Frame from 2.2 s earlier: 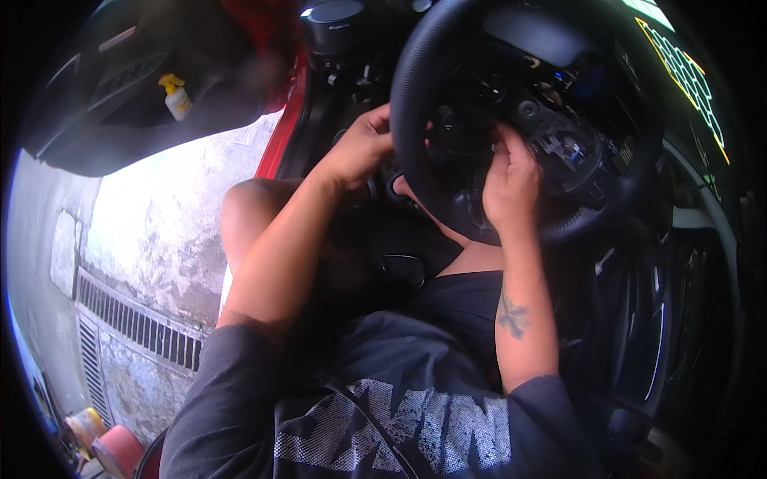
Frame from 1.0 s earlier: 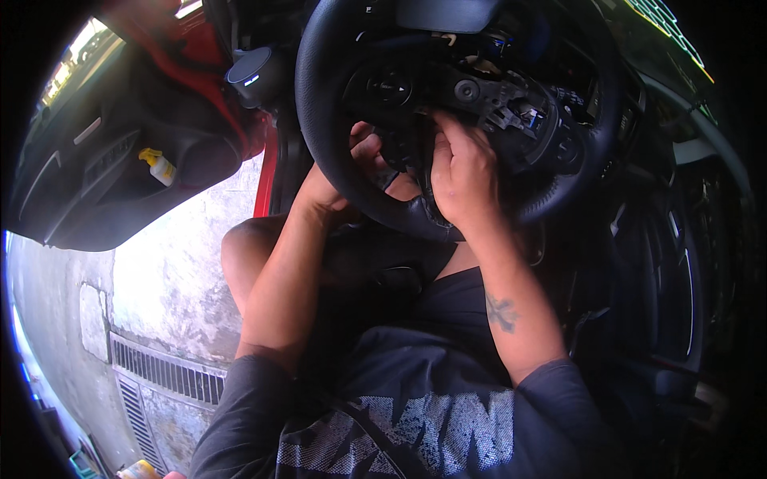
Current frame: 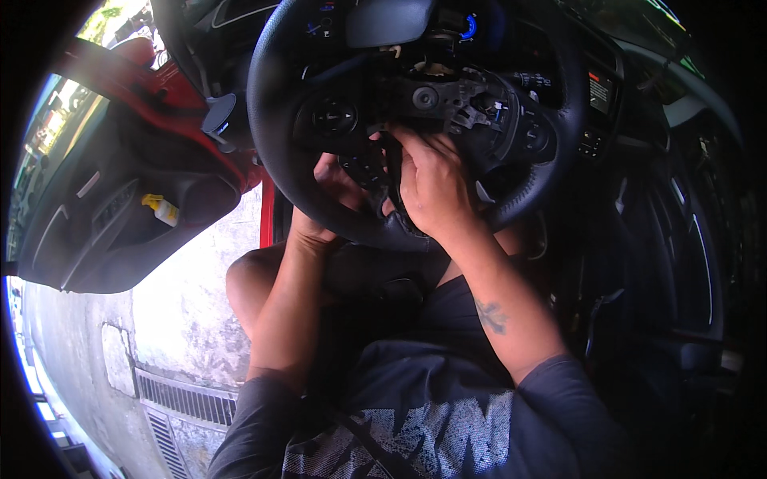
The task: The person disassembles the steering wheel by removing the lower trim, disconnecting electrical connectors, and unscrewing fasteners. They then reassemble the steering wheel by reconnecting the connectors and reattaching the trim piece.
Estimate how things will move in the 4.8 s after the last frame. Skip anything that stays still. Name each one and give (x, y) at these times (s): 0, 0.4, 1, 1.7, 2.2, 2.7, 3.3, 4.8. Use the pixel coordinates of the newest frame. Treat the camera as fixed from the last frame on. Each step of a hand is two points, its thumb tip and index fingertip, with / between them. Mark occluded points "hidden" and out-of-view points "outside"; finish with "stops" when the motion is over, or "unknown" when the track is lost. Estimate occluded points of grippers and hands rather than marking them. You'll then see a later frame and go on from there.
left hand: (329, 163)/(353, 136) (298, 156)/(349, 138) (352, 197)/(352, 186) (360, 196)/(348, 148) (357, 194)/(341, 144) (357, 194)/(344, 145) (356, 186)/(347, 146) (334, 168)/(342, 140)

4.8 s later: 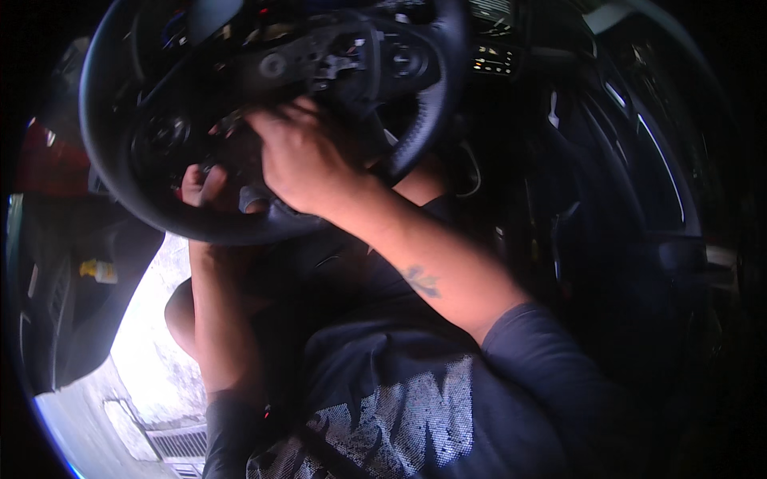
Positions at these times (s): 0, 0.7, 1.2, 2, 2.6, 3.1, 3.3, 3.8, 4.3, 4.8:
small silver screw: hidden hidden hidden hidden hidden (444, 231) (380, 269) (393, 281) (377, 258) (370, 215)
left hand: (218, 171)/(221, 139) (208, 155)/(209, 123) (225, 157)/(226, 132) (218, 183)/(217, 143) (245, 168)/(243, 144) (241, 166)/(238, 137) (251, 166)/(243, 132) (252, 168)/(243, 143) (267, 183)/(258, 151) (272, 177)/(254, 147)
right hand: (272, 139)/(251, 119) (559, 218)/(559, 208) (543, 221)/(545, 215) (482, 228)/(480, 229) (534, 232)/(534, 233) (442, 237)/(443, 230) (381, 276)/(375, 261) (393, 292)/(391, 277) (377, 271)/(369, 254) (373, 227)/(362, 210)

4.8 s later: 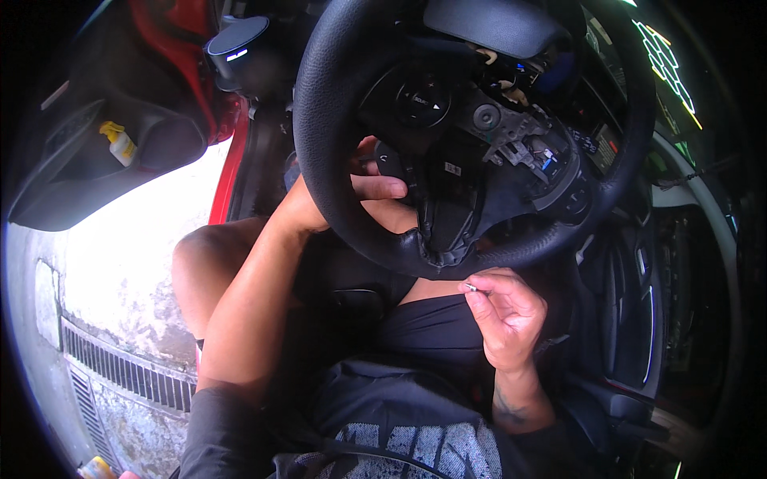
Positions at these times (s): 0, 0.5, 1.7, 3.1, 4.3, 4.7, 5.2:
small silver screw: (471, 287) (467, 159) hidden hidden (424, 138) (422, 137) (420, 133)
right hand: (464, 297)/(470, 281) (469, 170)/(474, 156) (433, 136)/(440, 133) stops

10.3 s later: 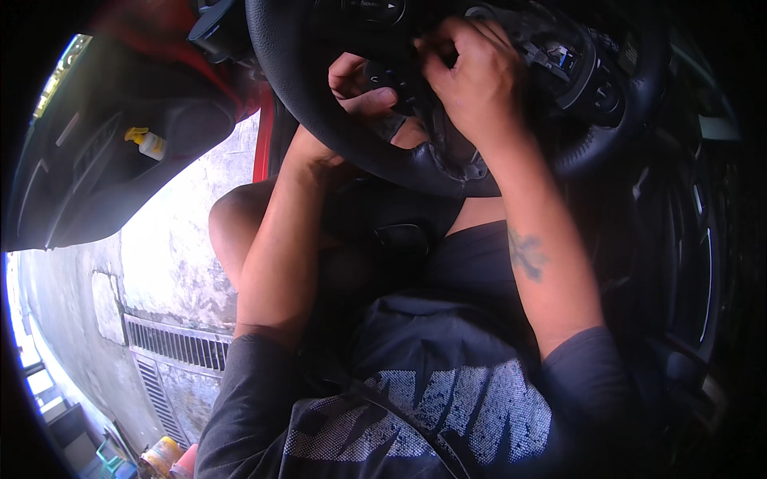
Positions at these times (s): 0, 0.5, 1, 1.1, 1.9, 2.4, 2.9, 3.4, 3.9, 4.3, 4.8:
yellow and black screwdriver: hidden hidden (588, 279) (588, 279) (588, 279) (588, 279) (592, 275) (639, 221) (538, 129) (517, 117) (487, 90)
silver steering wheel trim piece: hidden hidden (603, 300) (603, 300) (592, 292) (591, 283) (615, 280) hidden hidden hidden hidden
left hand: (396, 102)/(385, 56) (372, 100)/(372, 68) (342, 85)/(350, 76) (324, 83)/(336, 77) (311, 83)/(348, 70) (310, 59)/(341, 52) (330, 63)/(372, 54) (356, 79)/(390, 57) (360, 80)/(388, 62) (359, 70)/(396, 64) (368, 66)/(407, 63)
right hand: (422, 44)/(434, 41) (463, 72)/(480, 42) (634, 258)/(638, 253) (626, 271)/(630, 266) (577, 315)/(585, 305) (582, 318)/(590, 308) (587, 291)/(596, 284) (661, 296)/(696, 259) (565, 213)/(597, 159) (567, 210)/(570, 161) (572, 216)/(553, 151)

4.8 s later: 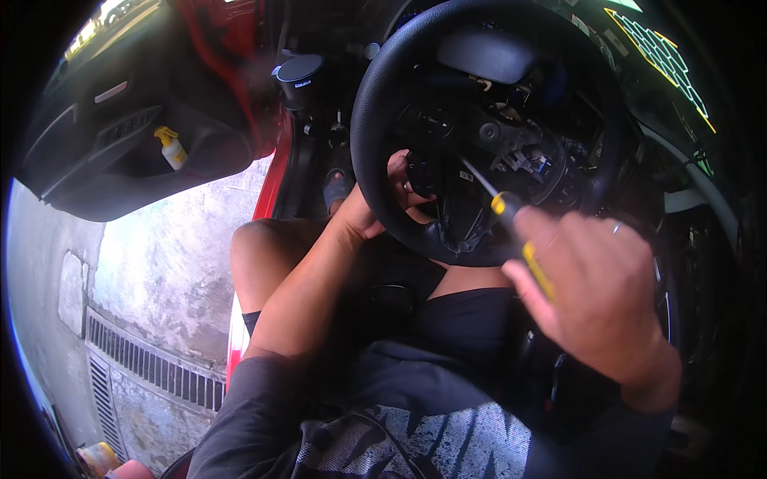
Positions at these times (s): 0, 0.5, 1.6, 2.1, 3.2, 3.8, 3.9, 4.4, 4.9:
yellow and black screwdriver: (500, 202) (502, 190) (469, 180) (474, 190) (502, 169) (506, 142) (503, 165) (490, 162) (506, 162)
left hand: (404, 152)/(430, 154) (404, 154)/(429, 156) (404, 159)/(407, 171) (401, 167)/(402, 173) (396, 165)/(402, 173) (395, 168)/(394, 176) (394, 171)/(398, 181) (395, 162)/(406, 177) (391, 169)/(403, 175)
right hand: (533, 271)/(524, 232) (500, 251)/(538, 231) (510, 313)/(487, 306) (400, 348)/(390, 312) (466, 344)/(436, 315) (456, 320)/(440, 307) (451, 321)/(437, 317) (427, 319)/(405, 303) (440, 312)/(434, 293)

